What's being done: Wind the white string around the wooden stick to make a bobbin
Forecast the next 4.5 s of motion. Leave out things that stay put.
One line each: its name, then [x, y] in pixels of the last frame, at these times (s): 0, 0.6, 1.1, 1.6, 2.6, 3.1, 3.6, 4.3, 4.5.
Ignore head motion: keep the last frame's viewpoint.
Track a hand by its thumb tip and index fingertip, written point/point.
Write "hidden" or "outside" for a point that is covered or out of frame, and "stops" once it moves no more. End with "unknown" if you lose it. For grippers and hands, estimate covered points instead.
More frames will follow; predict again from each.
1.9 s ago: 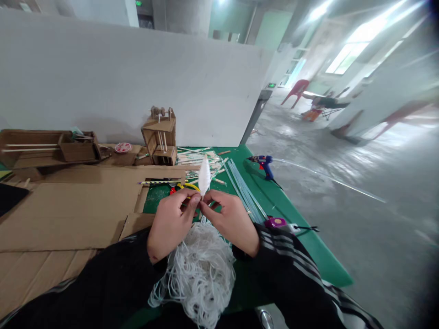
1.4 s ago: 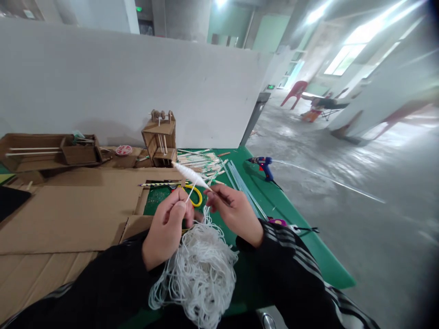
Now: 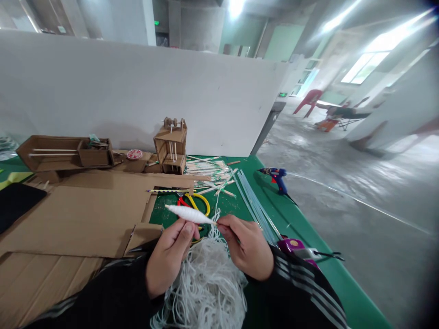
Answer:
wooden stick wound with white string: [192, 215] [188, 219] [186, 220] [183, 223] [182, 222] [180, 225] [179, 227] [179, 233] [179, 231]
left hand: [193, 221]/[196, 240] [197, 226]/[200, 243] [199, 228]/[204, 245] [204, 229]/[206, 245] [202, 232]/[203, 254] [207, 233]/[204, 232] [207, 235]/[203, 234] [209, 240]/[200, 237] [209, 240]/[201, 235]
right hand: [221, 227]/[217, 232] [216, 235]/[217, 232] [216, 233]/[215, 234] [219, 235]/[214, 240] [218, 239]/[217, 237] [217, 241]/[214, 241] stops

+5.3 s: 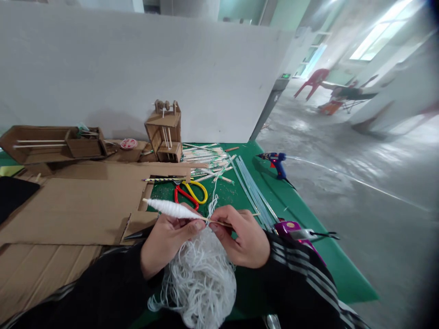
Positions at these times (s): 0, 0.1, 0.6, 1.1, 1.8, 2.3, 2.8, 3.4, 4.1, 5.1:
wooden stick wound with white string: [176, 210] [176, 210] [175, 209] [171, 212] [169, 221] [164, 240] [167, 225] [169, 221] [171, 215] [169, 214]
left hand: [208, 222]/[199, 226] [209, 220]/[199, 226] [205, 218]/[200, 216] [203, 221]/[201, 214] [206, 226]/[197, 223] [204, 236]/[192, 232] [204, 228]/[195, 225] [205, 228]/[201, 222] [203, 226]/[200, 218] [203, 224]/[199, 218]
right hand: [214, 225]/[212, 224] [213, 224]/[211, 224] [211, 225]/[209, 221] [212, 222]/[206, 224] [213, 224]/[207, 228] [214, 229]/[209, 235] [210, 228]/[209, 226] [214, 226]/[211, 230] [214, 224]/[212, 226] [213, 224]/[212, 224]

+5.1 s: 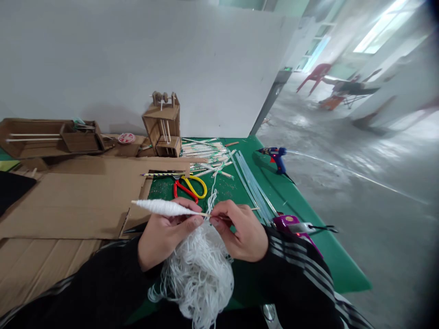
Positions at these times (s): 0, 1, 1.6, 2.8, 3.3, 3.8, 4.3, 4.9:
wooden stick wound with white string: [168, 208] [176, 192] [190, 177] [178, 190] [178, 192] [184, 186] [181, 190] [183, 186]
left hand: [202, 217]/[198, 211] [195, 226]/[194, 228] [195, 225]/[193, 232] [197, 232]/[193, 228] [196, 227]/[197, 224] [193, 228]/[190, 228] [194, 231]/[193, 229] [189, 240]/[196, 232]
right hand: [213, 218]/[212, 218] [216, 212]/[216, 211] [219, 211]/[208, 214] [208, 232]/[207, 234] [204, 236]/[204, 235] [209, 231]/[211, 232] [197, 245]/[203, 233] [211, 226]/[213, 230]

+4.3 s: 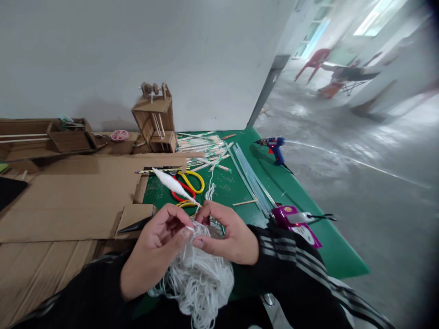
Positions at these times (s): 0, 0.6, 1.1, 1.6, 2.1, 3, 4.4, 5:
wooden stick wound with white string: [174, 186] [177, 181] [175, 182] [173, 185] [175, 184] [174, 185] [180, 178] [175, 182]
left hand: [189, 227]/[188, 225] [185, 236]/[192, 228] [193, 236]/[194, 229] [188, 234]/[196, 233] [196, 239]/[192, 232] [192, 231]/[193, 225] [193, 238]/[201, 241] [196, 232]/[200, 217]
right hand: [192, 241]/[199, 229] [207, 221]/[209, 225] [201, 228]/[208, 228] [199, 233]/[207, 229] [201, 231]/[208, 226] [201, 230]/[209, 227] [204, 222]/[206, 219] [204, 223]/[205, 224]

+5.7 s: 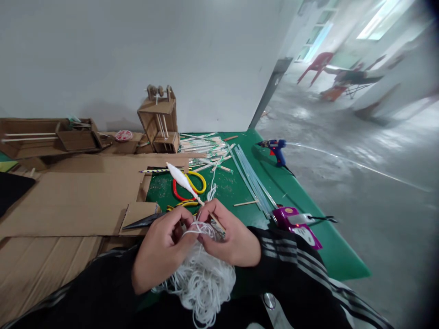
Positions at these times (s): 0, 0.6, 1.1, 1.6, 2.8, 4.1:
wooden stick wound with white string: [182, 180] [181, 183] [191, 197] [207, 234] [189, 214] [158, 249]
left hand: [195, 226]/[192, 231] [192, 220]/[193, 227] [181, 218]/[178, 234] [176, 218]/[172, 235] [193, 234]/[194, 231] [188, 245]/[188, 235]
right hand: [200, 240]/[201, 224] [202, 236]/[205, 222] [238, 210]/[227, 208] [255, 216]/[248, 219] [243, 206]/[235, 209] [183, 244]/[165, 237]

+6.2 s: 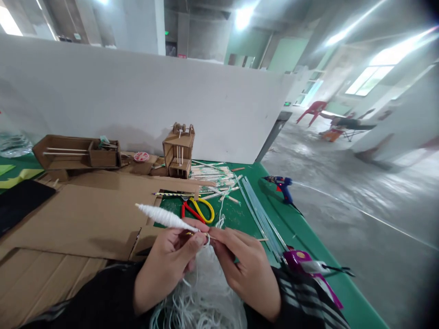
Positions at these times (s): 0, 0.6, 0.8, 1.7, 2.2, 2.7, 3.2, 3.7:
wooden stick wound with white string: [168, 218] [172, 219] [176, 213] [183, 204] [183, 203] [170, 227] [174, 220] [171, 221]
left hand: [205, 230]/[206, 231] [201, 228]/[202, 225] [201, 227]/[205, 233] [203, 237]/[199, 259] [204, 234]/[209, 242] [202, 238]/[204, 239] [208, 240]/[210, 239] [201, 238]/[201, 237]
right hand: [214, 240]/[201, 236] [218, 237]/[208, 233] [221, 236]/[211, 229] [223, 230]/[220, 234] [222, 229]/[218, 241] [215, 238]/[215, 253] [214, 237]/[213, 259] [214, 237]/[215, 262]

